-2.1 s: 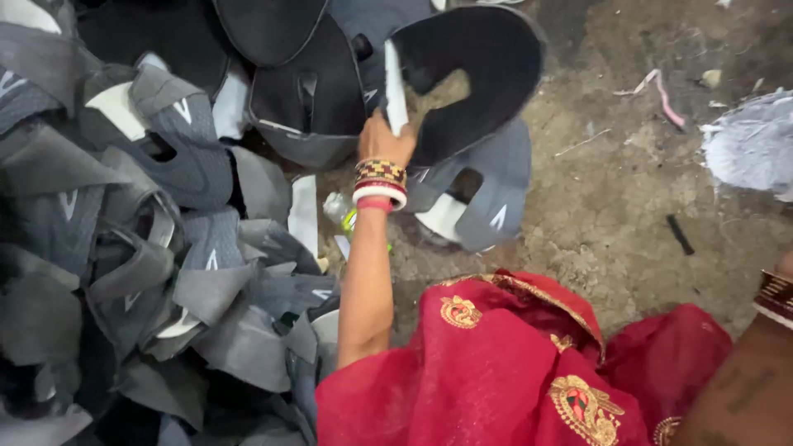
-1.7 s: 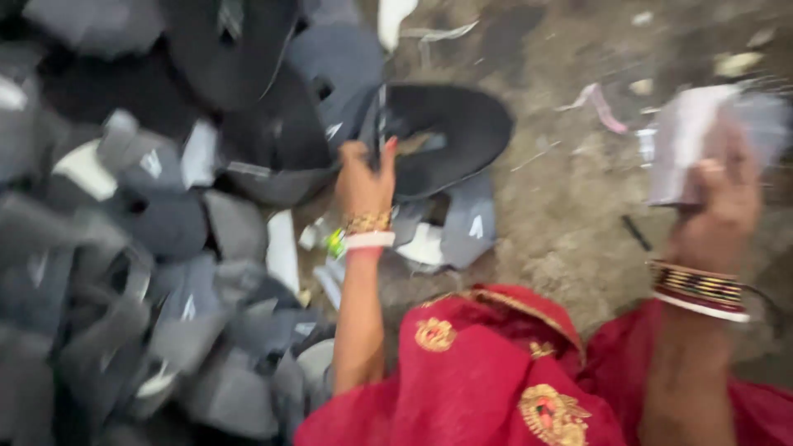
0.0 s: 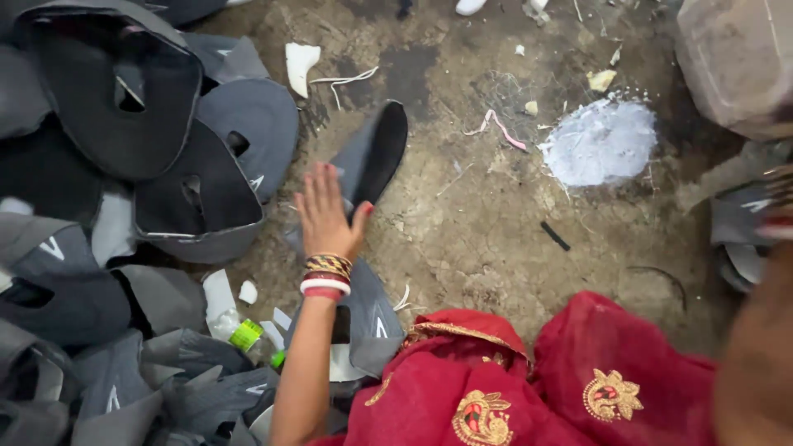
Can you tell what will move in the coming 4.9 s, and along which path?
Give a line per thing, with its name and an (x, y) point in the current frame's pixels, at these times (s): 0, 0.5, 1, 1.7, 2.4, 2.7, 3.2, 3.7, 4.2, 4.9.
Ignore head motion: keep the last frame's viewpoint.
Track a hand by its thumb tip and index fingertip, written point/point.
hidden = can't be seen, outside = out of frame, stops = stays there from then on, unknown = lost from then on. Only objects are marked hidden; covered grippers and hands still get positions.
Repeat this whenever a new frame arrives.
grey shoe upper with black lining: (365, 161) (371, 193) (374, 155) (377, 161) (378, 154) (376, 168) (346, 197) (365, 187) (375, 180) (405, 143)
white and brown sponge block: hidden hidden hidden (603, 159) (410, 174) (392, 180) (370, 202) (364, 207) (388, 201) (391, 201)
left hand: (368, 204)/(327, 165) (358, 184)/(322, 162) (346, 170)/(342, 131) (341, 155)/(352, 149) (362, 164)/(356, 140) (354, 183)/(345, 159) (324, 230)/(315, 220) (329, 216)/(319, 221) (339, 212)/(311, 185) (380, 159)/(385, 119)

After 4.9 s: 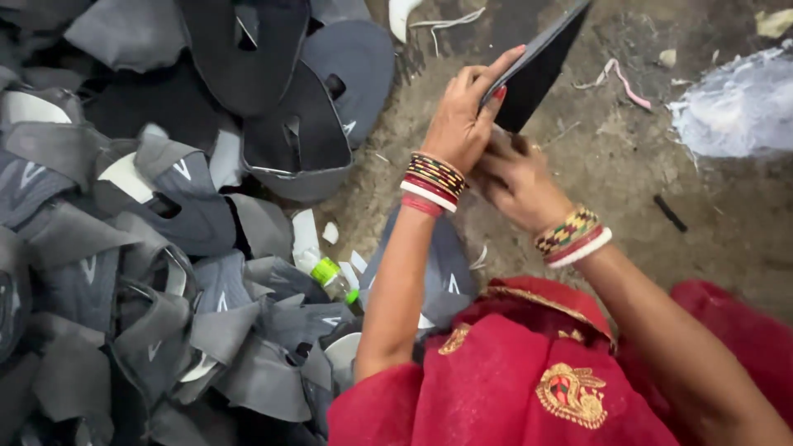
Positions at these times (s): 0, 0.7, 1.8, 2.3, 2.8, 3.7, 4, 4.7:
grey shoe upper with black lining: (530, 77) (519, 73) (523, 57) (502, 121) (423, 145) (402, 140) (411, 136) (413, 139)
white and brown sponge block: (498, 146) (515, 144) (529, 143) (728, 48) (476, 74) (459, 95) (497, 68) (424, 105)
left hand: (496, 96)/(512, 47) (496, 92)/(506, 40) (510, 62)/outside (452, 167)/(444, 126) (398, 179)/(385, 139) (457, 187)/(437, 152) (457, 193)/(440, 157) (433, 178)/(428, 155)
right hand: (480, 179)/(466, 164) (519, 171)/(489, 146) (537, 160)/(503, 132) outside/(725, 31) (515, 63)/(458, 60) (489, 88)/(454, 75) (543, 61)/(478, 62) (425, 144)/(407, 119)

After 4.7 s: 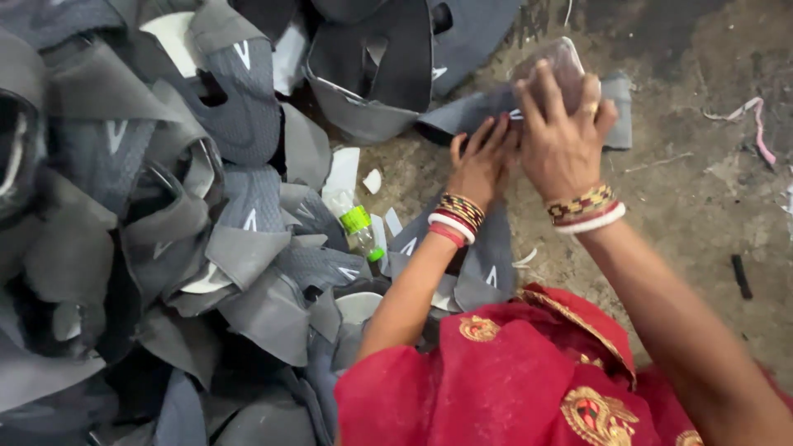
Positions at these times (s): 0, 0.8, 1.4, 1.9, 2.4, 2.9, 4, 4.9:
grey shoe upper with black lining: (508, 114) (547, 130) (542, 123) (554, 127) (535, 141) (548, 130) hidden hidden
grey shoe upper with black lining: (369, 72) (369, 72) (369, 72) (369, 72) (369, 72) (369, 72) (369, 72) (458, 72)
white and brown sponge block: (551, 81) (688, 129) (661, 105) (695, 96) (591, 89) (631, 66) outside outside
left hand: (511, 162)/(516, 137) (516, 153)/(518, 138) (512, 144)/(513, 131) (519, 131)/(508, 126) (522, 128)/(511, 122) (519, 127)/(507, 118) (384, 90)/(348, 80) (490, 112)/(437, 84)
right hand: (530, 123)/(526, 89) (651, 160)/(675, 111) (658, 123)/(673, 89) (652, 143)/(670, 91) (583, 131)/(555, 105) (616, 112)/(595, 78) outside (789, 226)/outside

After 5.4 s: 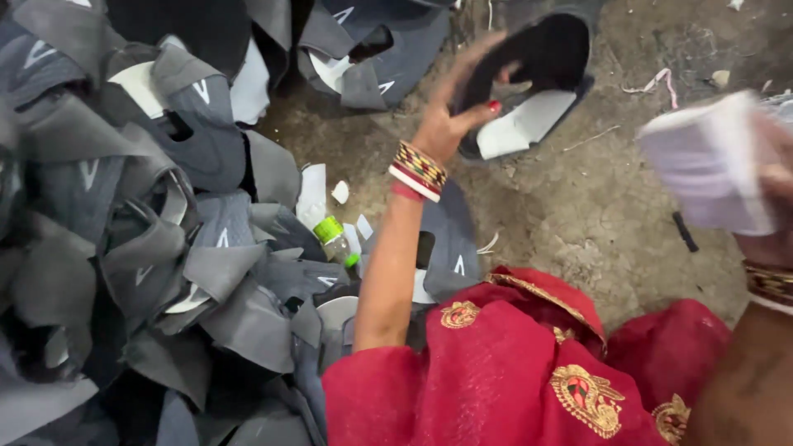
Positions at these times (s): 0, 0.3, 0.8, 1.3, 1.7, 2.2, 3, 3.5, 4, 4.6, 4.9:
grey shoe upper with black lining: (523, 87) (536, 100) (529, 97) (516, 111) (488, 108) (509, 97) (497, 101) (566, 114) (613, 69) (596, 33) (605, 35)
white and brown sponge block: (608, 142) (538, 141) (517, 119) (544, 132) (512, 114) (511, 120) (509, 128) (553, 149) (532, 145) (545, 119) (551, 106)
left hand: (494, 111)/(497, 44) (502, 111)/(499, 92) (490, 116)/(494, 92) (467, 131)/(464, 106) (457, 138)/(450, 118) (466, 127)/(462, 108) (460, 129)/(453, 111) (505, 149)/(511, 104) (560, 81)/(583, 45) (565, 37)/(581, 0) (573, 40)/(586, 5)

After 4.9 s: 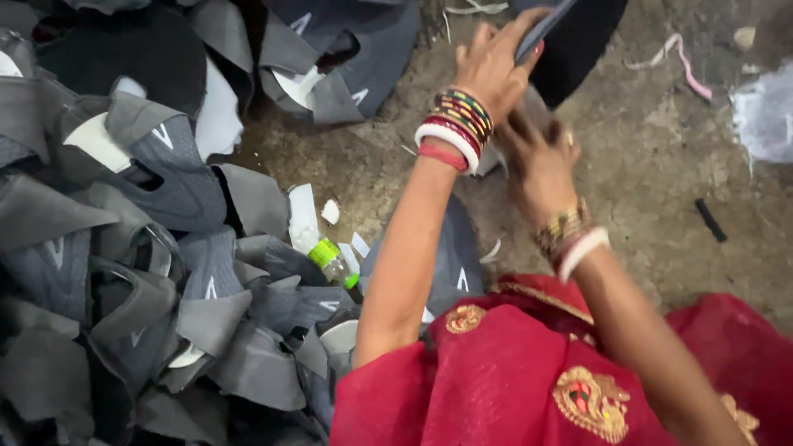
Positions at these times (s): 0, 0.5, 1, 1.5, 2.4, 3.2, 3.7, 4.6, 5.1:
grey shoe upper with black lining: (567, 50) (548, 65) (508, 165) (477, 138) (439, 185) (452, 175) (466, 172) (471, 158) (477, 153)
white and brown sponge block: (527, 118) (513, 158) (583, 157) outside (486, 142) (510, 169) (568, 167) (489, 117) (481, 153)
left hand: (539, 51)/(546, 13) (520, 96)/(517, 48) (484, 189)/(482, 145) (432, 187)/(427, 165) (482, 242)/(465, 189) (464, 214)/(465, 190) (455, 201)/(454, 193) (446, 172)/(447, 151) (448, 191)/(455, 163)
right hand: (509, 149)/(493, 115) (492, 183)/(476, 158) (474, 201)/(459, 178) outside/(740, 36) (523, 107)/(488, 97) (509, 199)/(487, 164) (548, 172)/(548, 125) (486, 135)/(461, 103) (494, 181)/(459, 150)

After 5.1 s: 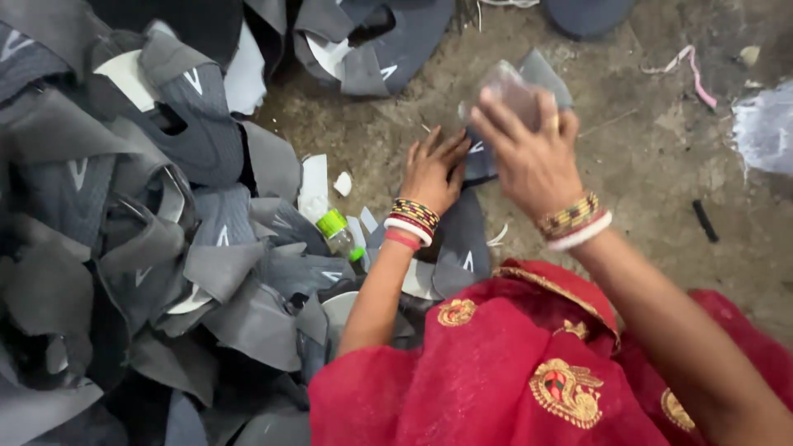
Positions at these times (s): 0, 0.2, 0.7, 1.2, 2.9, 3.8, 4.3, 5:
grey shoe upper with black lining: (493, 134) (511, 123) (499, 136) (535, 102) hidden hidden hidden hidden
grey shoe upper with black lining: (449, 248) (449, 248) (449, 248) (449, 248) (496, 130) (549, 77) (544, 92) (544, 98)
white and brown sponge block: (506, 102) (517, 147) (550, 59) (715, 156) hidden outside outside outside
left hand: (460, 170)/(470, 143) (462, 174)/(471, 144) (463, 178)/(470, 144) (508, 120)/(489, 98) (469, 177)/(480, 136) (481, 79)/(512, 87) (495, 91)/(509, 101) (505, 95)/(520, 95)
right hand: (508, 158)/(477, 123) (523, 197)/(488, 163) (535, 108)/(518, 67) (703, 160)/(728, 121) unknown

